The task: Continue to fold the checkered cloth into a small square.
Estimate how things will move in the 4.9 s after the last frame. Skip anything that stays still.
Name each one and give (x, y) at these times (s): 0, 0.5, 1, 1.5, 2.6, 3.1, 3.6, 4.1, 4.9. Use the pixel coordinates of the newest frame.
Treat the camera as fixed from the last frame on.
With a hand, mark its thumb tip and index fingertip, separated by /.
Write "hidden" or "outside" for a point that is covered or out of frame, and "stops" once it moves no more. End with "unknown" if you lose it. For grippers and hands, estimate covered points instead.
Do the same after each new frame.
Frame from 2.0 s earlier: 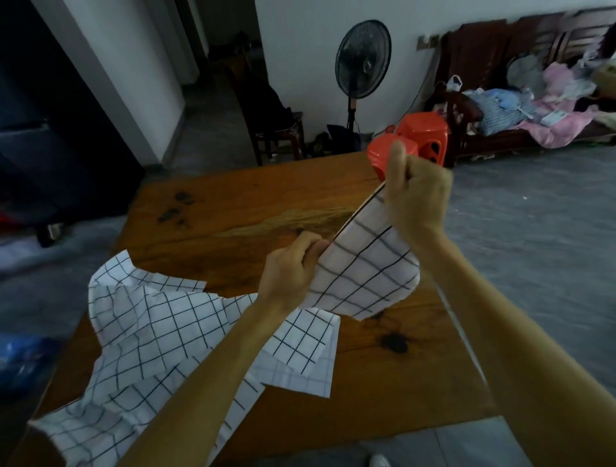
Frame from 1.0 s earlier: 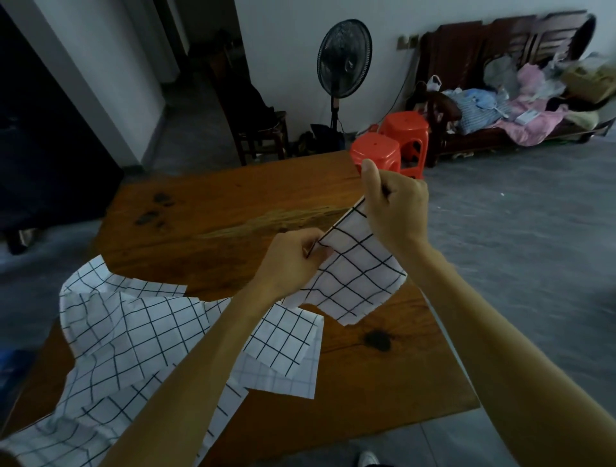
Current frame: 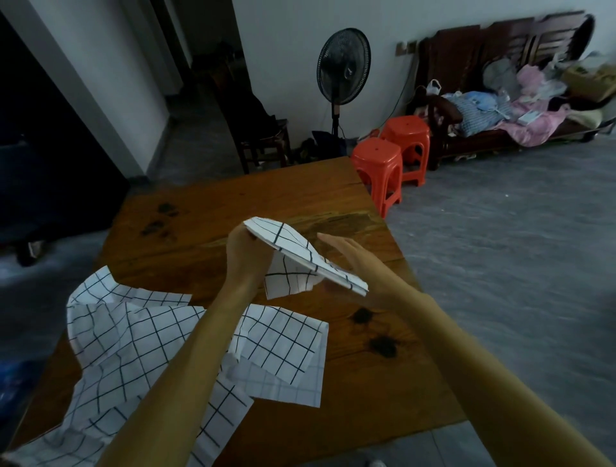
white checkered cloth: (300, 258) (324, 249) (325, 260) (315, 262) (314, 282) (306, 265) (307, 277) (313, 290) (329, 309)
left hand: (268, 231)/(273, 227) (286, 231)/(290, 245) (283, 237)/(282, 233) (279, 240)/(260, 214) (301, 247)/(300, 240) (290, 234)/(290, 226) (287, 235)/(297, 233) (304, 237)/(302, 240) (317, 280)/(319, 264)
right hand: (322, 292)/(319, 235) (343, 234)/(345, 235) (355, 225)/(372, 207) (352, 233)/(350, 212) (325, 240)/(313, 226) (322, 237)/(322, 213) (319, 255)/(336, 264) (326, 267)/(330, 276) (335, 280)/(318, 282)

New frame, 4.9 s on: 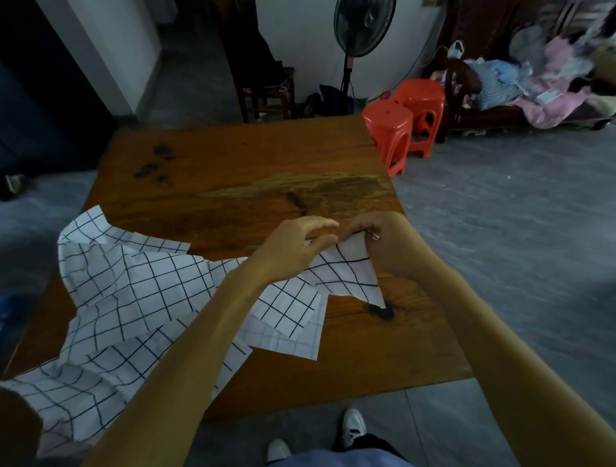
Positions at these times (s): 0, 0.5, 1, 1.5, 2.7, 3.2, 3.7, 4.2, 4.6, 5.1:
white checkered cloth: (346, 268) (345, 253) (346, 262) (345, 242) (359, 239) (351, 238) (355, 243) (377, 229) (366, 257) (380, 248)
left hand: (337, 236)/(338, 221) (338, 226)/(342, 221) (356, 218)/(358, 213) (334, 207)/(336, 206) (337, 214)/(338, 207) (343, 222)/(345, 211) (350, 219)/(351, 212) (311, 250)/(311, 249) (361, 225)/(365, 233) (355, 231)/(347, 212)
right hand: (355, 239)/(340, 239) (363, 217)/(356, 206) (350, 215)/(352, 217) (363, 218)/(367, 217) (377, 208)/(374, 186) (375, 208)/(366, 204) (363, 197)/(356, 197) (402, 181)/(396, 175) (368, 209)/(360, 205) (387, 202)/(380, 200)

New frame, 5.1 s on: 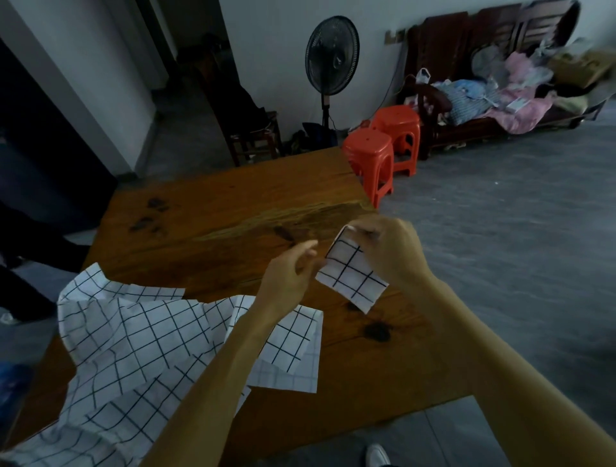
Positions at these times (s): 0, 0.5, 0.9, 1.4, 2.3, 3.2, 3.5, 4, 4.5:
white checkered cloth: (351, 272) (330, 272) (326, 265) (327, 263) (304, 269) (313, 323) (365, 329) (527, 323) (570, 275)
left hand: (325, 258)/(319, 241) (305, 232)/(306, 231) (315, 254)/(317, 239) (302, 256)/(305, 264) (274, 287)/(276, 295) (291, 299)/(293, 296) (347, 303)/(347, 299) (514, 301)/(516, 296) (562, 258)/(558, 248)
right hand: (351, 228)/(345, 227) (343, 242)/(352, 254) (350, 239)/(347, 239) (338, 246)/(348, 261) (292, 227)/(293, 230) (329, 299)/(331, 299) (381, 302)/(382, 297) (543, 308)/(545, 291) (584, 255)/(579, 245)

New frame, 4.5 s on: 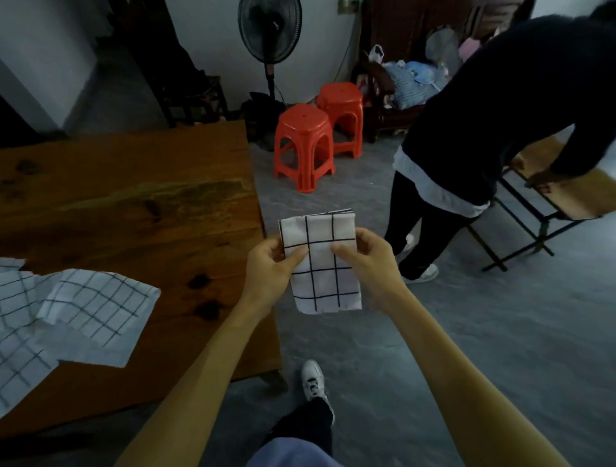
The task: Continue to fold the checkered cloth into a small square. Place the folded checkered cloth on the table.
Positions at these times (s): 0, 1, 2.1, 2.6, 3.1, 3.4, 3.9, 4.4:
white checkered cloth: (321, 263) (285, 146) (213, 87) (180, 131) (201, 143) stops
left hand: (308, 247)/(304, 237) (273, 132)/(270, 126) (204, 82)/(202, 81) (182, 123)/(178, 128) (208, 131)/(210, 138) (209, 139)/(213, 151) (215, 120)/(217, 132) (284, 93)/(287, 112)
right hand: (334, 245)/(336, 235) (291, 132)/(292, 129) (210, 70)/(207, 68) (170, 115)/(162, 121) (186, 134)/(180, 143) (185, 137)/(180, 145) (195, 117)/(192, 127) (256, 86)/(251, 99)

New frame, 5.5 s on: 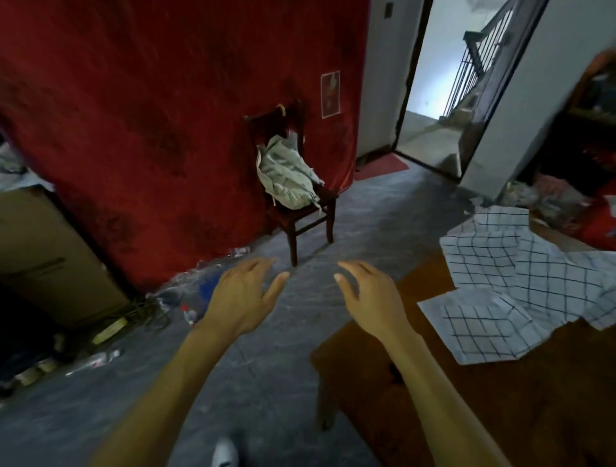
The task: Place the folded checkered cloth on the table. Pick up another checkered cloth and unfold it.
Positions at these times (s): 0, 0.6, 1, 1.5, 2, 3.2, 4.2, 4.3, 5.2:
white checkered cloth: (486, 241) (486, 241) (486, 241) (486, 241) (486, 241) (502, 225) (522, 264) (529, 257) (519, 253)
left hand: (287, 274)/(272, 262) (298, 195)/(306, 192) (377, 185)/(383, 183) (449, 202)/(461, 201) (440, 225)/(462, 224) (478, 211)/(498, 208) (571, 220)/(563, 219) (587, 220)/(579, 219) (615, 208)/outside
right hand: (337, 275)/(338, 262) (325, 216)/(334, 216) (399, 196)/(405, 200) (463, 221)/(471, 223) (457, 217)/(463, 222) (507, 224)/(513, 224) (566, 248)/(586, 257) (572, 226)/(552, 240) (607, 233)/(612, 225)

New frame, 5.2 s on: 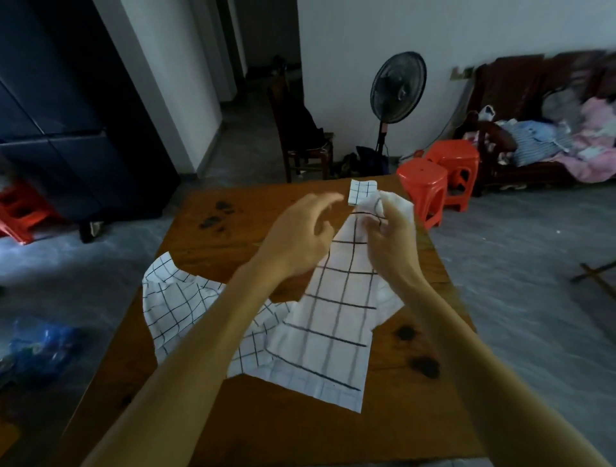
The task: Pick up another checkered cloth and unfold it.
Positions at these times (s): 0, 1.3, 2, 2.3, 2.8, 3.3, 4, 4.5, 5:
white checkered cloth: (342, 299) (391, 275) (386, 342) (377, 366) (378, 358) (374, 338) (375, 335) stops
left hand: (331, 221)/(343, 191) (358, 306)/(354, 292) (338, 399)/(338, 401) (328, 436)/(320, 428) (327, 351)/(318, 331) (324, 309)/(316, 298) (359, 334)/(354, 325) (410, 390)/(406, 378) (412, 379)/(409, 374)
right hand: (373, 216)/(362, 215) (422, 293)/(414, 285) (435, 406)/(427, 400) (460, 438)/(456, 448) (442, 362)/(450, 370) (411, 308)/(414, 310) (406, 309)/(408, 299) (461, 381)/(465, 379) (456, 373)/(455, 374)

